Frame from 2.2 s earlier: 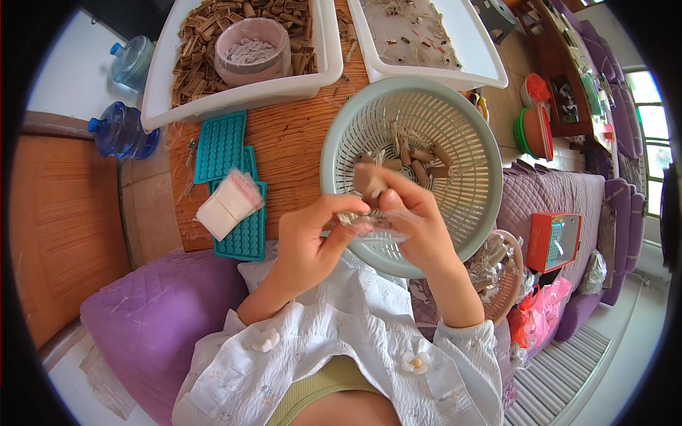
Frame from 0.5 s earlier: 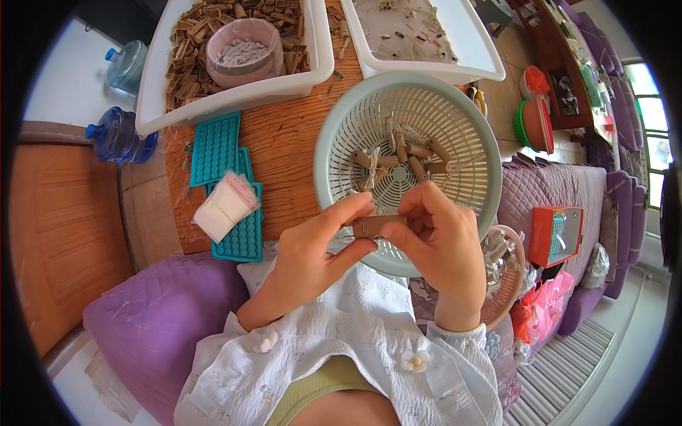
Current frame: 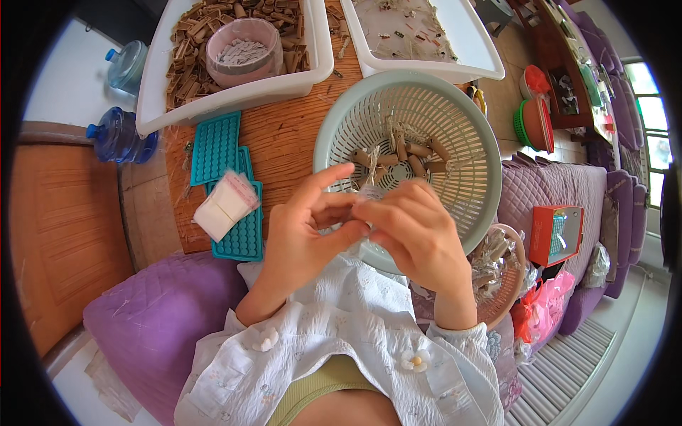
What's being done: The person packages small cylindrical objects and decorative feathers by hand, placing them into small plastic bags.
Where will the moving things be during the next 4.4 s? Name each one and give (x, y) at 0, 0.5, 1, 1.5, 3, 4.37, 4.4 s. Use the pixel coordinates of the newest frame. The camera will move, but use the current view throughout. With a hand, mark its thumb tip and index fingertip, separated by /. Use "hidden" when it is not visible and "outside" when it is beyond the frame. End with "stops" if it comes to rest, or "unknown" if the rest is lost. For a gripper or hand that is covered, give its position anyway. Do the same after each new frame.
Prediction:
brown cylinder with feather tassel: (360, 220) (367, 218) (376, 251) (380, 244) hidden hidden hidden
brown cylinder with feather tassel: (418, 150) (418, 150) (418, 150) (418, 150) (416, 150) (392, 231) (392, 233)
small clear plastic bag: (360, 211) (370, 217) (368, 226) (383, 243) hidden hidden hidden
small clear plastic bag: hidden hidden hidden hidden (227, 201) (362, 219) (362, 221)
left hand: (366, 226)/(349, 166) (376, 236)/(354, 180) (361, 220)/(380, 204) (229, 163)/(232, 158) (220, 201)/(212, 193) (360, 230)/(358, 221) (358, 226)/(356, 217)
right hand: (378, 232)/(369, 203) (381, 218)/(376, 191) (379, 222)/(377, 199) (396, 229)/(391, 216) (422, 158)/(422, 152) (380, 229)/(373, 197) (380, 228)/(373, 197)

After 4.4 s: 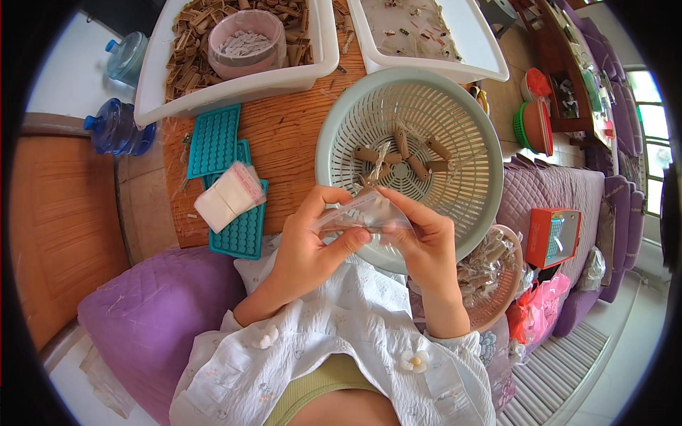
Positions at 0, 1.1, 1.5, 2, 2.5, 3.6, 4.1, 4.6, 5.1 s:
brown cylinder with feather tassel: (396, 231) (407, 200) (413, 200) (405, 210) (412, 217) (415, 222) (396, 237) (390, 235) (383, 233)
small clear plastic bag: (364, 218) (368, 207) (371, 209) (369, 218) (374, 222) (378, 219) (388, 233) (359, 207) (381, 222)
left hand: (361, 223)/(358, 214) (361, 235)/(358, 197) (367, 239)/(367, 198) (379, 234)/(380, 199) (389, 240)/(392, 202) (389, 260)/(382, 178) (395, 258)/(401, 198) (377, 225)/(359, 158) (375, 218)/(375, 201)
right hand: (382, 226)/(376, 194) (418, 215)/(416, 216) (426, 212)/(419, 217) (414, 225)/(421, 216) (426, 230)/(432, 221) (421, 244)/(438, 217) (414, 243)/(419, 226) (377, 232)/(383, 212) (387, 219)/(379, 197)

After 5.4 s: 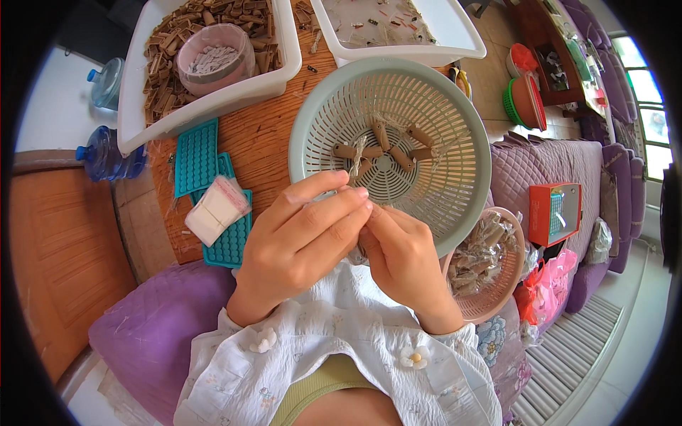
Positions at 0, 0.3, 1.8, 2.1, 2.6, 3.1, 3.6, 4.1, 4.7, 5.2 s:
brown cylinder with feather tassel: (402, 159) (402, 159) (402, 159) (396, 159) (430, 162) (420, 154) (352, 191) (374, 169) (372, 190) (357, 205)
small clear plastic bag: hidden hidden hidden hidden (232, 209) (186, 181) (335, 228) (298, 174) (331, 198) (338, 205)
bundle of small plastic bags: (217, 211) (217, 211) (221, 209) (226, 209) (236, 211) (229, 203) stops
left hand: (347, 218)/(359, 200) (343, 209)/(349, 201) (207, 211)/(195, 201) (212, 209)/(205, 194) (224, 195)/(219, 192) (197, 192)/(191, 174) (360, 239)/(352, 210) (316, 198)/(315, 181) (338, 221)/(329, 190) (344, 228)/(336, 188)
right hand: (359, 231)/(354, 207) (368, 236)/(361, 212) (472, 198)/(477, 186) (396, 175)/(407, 161) (444, 182)/(422, 152) (414, 180)/(415, 131) (350, 213)/(354, 153) (388, 189)/(388, 161) (397, 199)/(400, 174) (372, 200)/(373, 191)

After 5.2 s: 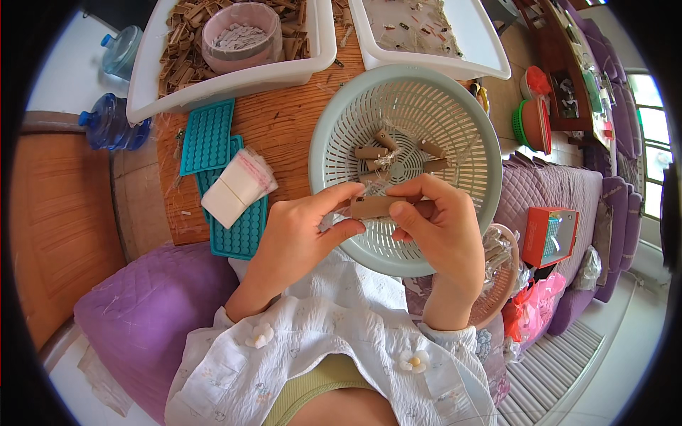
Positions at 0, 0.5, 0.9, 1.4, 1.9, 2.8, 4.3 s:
brown cylinder with feather tassel: (378, 208) (364, 214) (353, 234) (369, 223) (370, 249) (382, 257) hidden
small clear plastic bag: (357, 204) (355, 214) (355, 219) (366, 216) (369, 243) (387, 252) hidden
left hand: (360, 229)/(357, 187) (363, 240)/(358, 204) (366, 223)/(364, 193) (378, 226)/(370, 189) (364, 214)/(377, 199) (371, 237)/(364, 223) (106, 47)/(107, 42)
right hand: (394, 205)/(394, 195) (375, 213)/(383, 205) (366, 234)/(368, 214) (382, 204)/(375, 184) (373, 223)/(371, 193) (418, 226)/(389, 220) (453, 166)/(460, 153)

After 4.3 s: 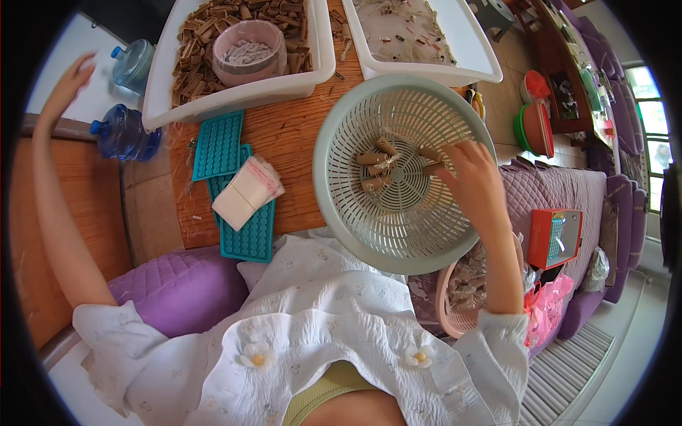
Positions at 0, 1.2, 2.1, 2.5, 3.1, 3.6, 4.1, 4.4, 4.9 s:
brown cylinder with feather tassel: (434, 168) (390, 229) (394, 216) (397, 206) (353, 200) (342, 224) (349, 228) (351, 254) (362, 239)
small clear plastic bag: hidden hidden (243, 191) (211, 171) (310, 209) (337, 220) (342, 223) (352, 239) (361, 224)
left hand: (93, 69)/(94, 64) (358, 243)/(357, 239) (227, 184)/(222, 183) (219, 177)/(208, 171) (311, 235)/(294, 201) (331, 239)/(324, 202) (350, 244)/(338, 196) (353, 234)/(337, 182) (347, 222)/(328, 180)
right hand: (446, 166)/(452, 153) (399, 230)/(375, 216) (399, 225)/(387, 199) (400, 218)/(398, 192) (360, 211)/(365, 188) (358, 220)/(360, 211) (359, 233)/(357, 211) (360, 250)/(358, 223) (381, 225)/(387, 166)

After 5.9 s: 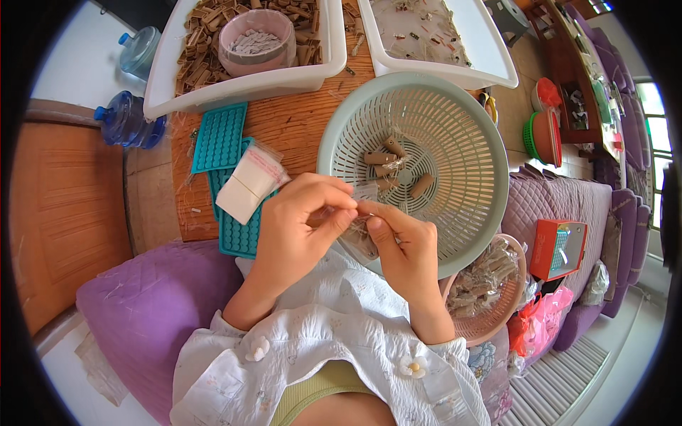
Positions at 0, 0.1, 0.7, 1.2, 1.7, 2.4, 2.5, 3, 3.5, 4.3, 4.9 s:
brown cylinder with feather tassel: (362, 241) (368, 242) (370, 235) (372, 229) (376, 234) (383, 241) (384, 241) (478, 277) hidden hidden hidden
brown cylinder with feather tassel: (421, 185) (421, 185) (421, 185) (421, 185) (421, 185) (421, 185) (421, 185) (421, 185) (421, 185) (467, 158) (378, 181)
small clear plastic bag: (362, 226) (368, 229) (368, 227) (368, 225) (378, 228) (394, 233) (393, 237) (477, 273) hidden hidden hidden
small clear plastic bag: hidden hidden hidden hidden hidden hidden hidden hidden hidden (238, 143) (352, 244)
left hand: (349, 211)/(346, 205) (356, 220)/(358, 209) (347, 208)/(349, 201) (309, 207)/(303, 194) (366, 224)/(349, 212) (376, 211)/(371, 205) (371, 211)/(367, 204) (338, 223)/(346, 220) (245, 180)/(230, 159) (245, 150)/(246, 149) (352, 228)/(348, 208)
right hand: (370, 219)/(363, 206) (380, 216)/(367, 203) (367, 229)/(359, 210) (384, 222)/(376, 209) (377, 225)/(369, 208) (414, 212)/(397, 201) (416, 199)/(398, 189) (511, 274)/(485, 270) (460, 210)/(459, 199) (475, 175)/(480, 158) (391, 197)/(386, 160)

